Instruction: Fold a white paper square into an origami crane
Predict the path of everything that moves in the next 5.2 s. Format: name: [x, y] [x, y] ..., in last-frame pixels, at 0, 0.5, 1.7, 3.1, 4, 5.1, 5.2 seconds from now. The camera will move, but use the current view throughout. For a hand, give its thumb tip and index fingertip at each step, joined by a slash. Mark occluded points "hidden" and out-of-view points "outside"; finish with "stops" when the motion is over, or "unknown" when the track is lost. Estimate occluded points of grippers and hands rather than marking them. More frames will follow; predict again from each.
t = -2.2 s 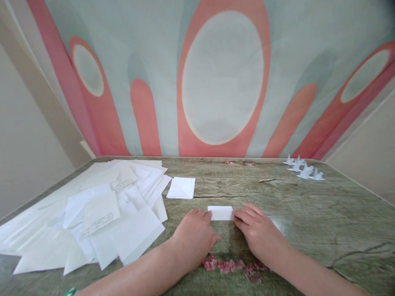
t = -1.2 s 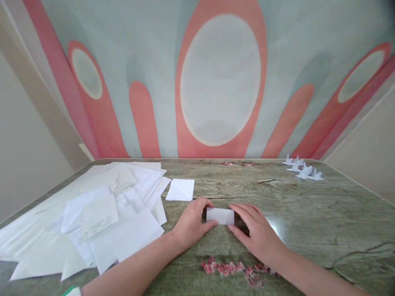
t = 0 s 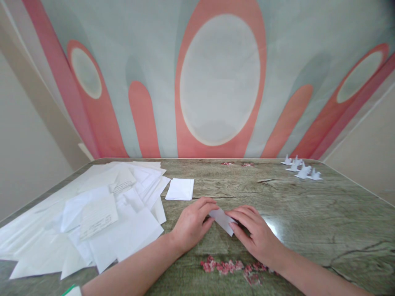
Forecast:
left hand: [211, 218]/[220, 211] [210, 218]/[214, 218] unknown
right hand: [234, 225]/[226, 217] [230, 234]/[226, 217] [231, 228]/[228, 230] [230, 213]/[231, 215] [232, 214]/[229, 216] [239, 221]/[230, 212] [239, 222]/[228, 211]

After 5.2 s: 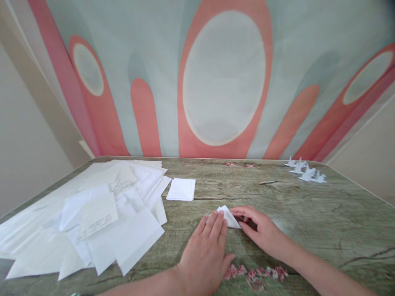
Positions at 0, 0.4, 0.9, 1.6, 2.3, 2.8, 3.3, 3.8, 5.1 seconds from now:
left hand: [236, 255]/[229, 223] [239, 258]/[234, 224] [238, 258]/[233, 227] [217, 223]/[227, 223] [212, 219]/[220, 220] [211, 216]/[219, 218] stops
right hand: [242, 224]/[231, 213] [241, 225]/[227, 215] [242, 225]/[228, 217] [249, 227]/[232, 218] [249, 225]/[227, 219] [245, 223]/[228, 219] [237, 223]/[232, 212] [236, 220]/[232, 215] [234, 217]/[231, 216]

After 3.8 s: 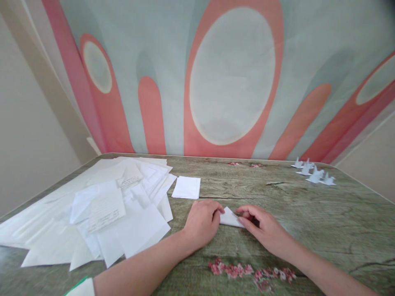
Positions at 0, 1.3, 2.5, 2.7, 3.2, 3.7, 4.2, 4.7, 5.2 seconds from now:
left hand: [217, 213]/[225, 216] [218, 212]/[225, 214] [226, 222]/[229, 215] stops

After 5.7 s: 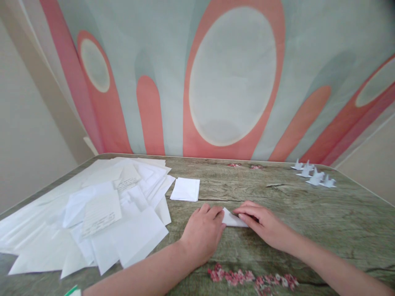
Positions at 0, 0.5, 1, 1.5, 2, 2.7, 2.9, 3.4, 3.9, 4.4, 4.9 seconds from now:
white folded origami paper: [230, 219] [229, 219] [230, 219] [229, 218] [229, 218] [228, 219] [227, 218] [227, 218] [226, 218] [226, 218] [223, 206]
left hand: [225, 225]/[226, 216] [225, 225]/[225, 217] [225, 225]/[225, 217] [225, 225]/[226, 217] [225, 224]/[226, 215] [227, 228]/[228, 216] [232, 238]/[231, 221] [232, 240]/[229, 225] [240, 257]/[228, 226] [244, 263]/[227, 226] [232, 234]/[226, 212]
right hand: [240, 215]/[232, 215] [228, 205]/[224, 206] [229, 206]/[224, 209] [229, 207]/[224, 209] [233, 211]/[225, 211] [231, 214]/[234, 224] [231, 213]/[232, 222] [231, 213]/[229, 220] [231, 212]/[232, 221] [230, 213]/[231, 221] [234, 208]/[225, 203]

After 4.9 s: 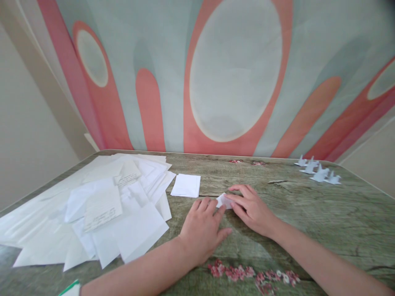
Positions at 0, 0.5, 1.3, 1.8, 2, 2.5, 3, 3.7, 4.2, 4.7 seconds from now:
white folded origami paper: [223, 202] [223, 200] [225, 202] [224, 201] [224, 201] [223, 202] [223, 202] [222, 198] [228, 199] [228, 214]
left hand: [233, 230]/[226, 208] [232, 230]/[225, 208] [232, 230]/[224, 208] [232, 230]/[225, 208] [232, 230]/[227, 209] [221, 220]/[214, 209] [214, 216]/[209, 212] [209, 209]/[216, 202] [221, 205]/[216, 192] [222, 208]/[223, 214]
right hand: [235, 204]/[226, 200] [234, 216]/[226, 211] [247, 216]/[245, 222] [236, 215]/[229, 209] [235, 216]/[229, 210] [237, 215]/[229, 209] [243, 213]/[239, 213] [237, 208]/[228, 204] [232, 202]/[230, 212] [234, 199]/[233, 209]

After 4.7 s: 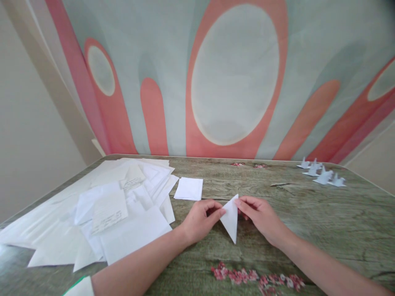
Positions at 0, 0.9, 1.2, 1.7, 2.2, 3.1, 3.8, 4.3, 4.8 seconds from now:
white folded origami paper: [230, 217] [224, 213] [225, 213] [225, 214] [223, 214] [225, 208] [225, 209] stops
left hand: [225, 210]/[225, 217] [217, 204]/[219, 197] [219, 207]/[221, 196] [223, 211]/[226, 203] [218, 210]/[225, 202] [212, 205]/[221, 199] [216, 214]/[221, 213] [223, 218]/[223, 222] [219, 213]/[223, 204]
right hand: [236, 202]/[235, 212] [236, 210]/[232, 202] [231, 217]/[229, 205] [229, 219]/[229, 206] [231, 218]/[232, 211] [238, 215]/[232, 218] [237, 219]/[233, 220] [238, 221]/[237, 228] [236, 211]/[242, 220]

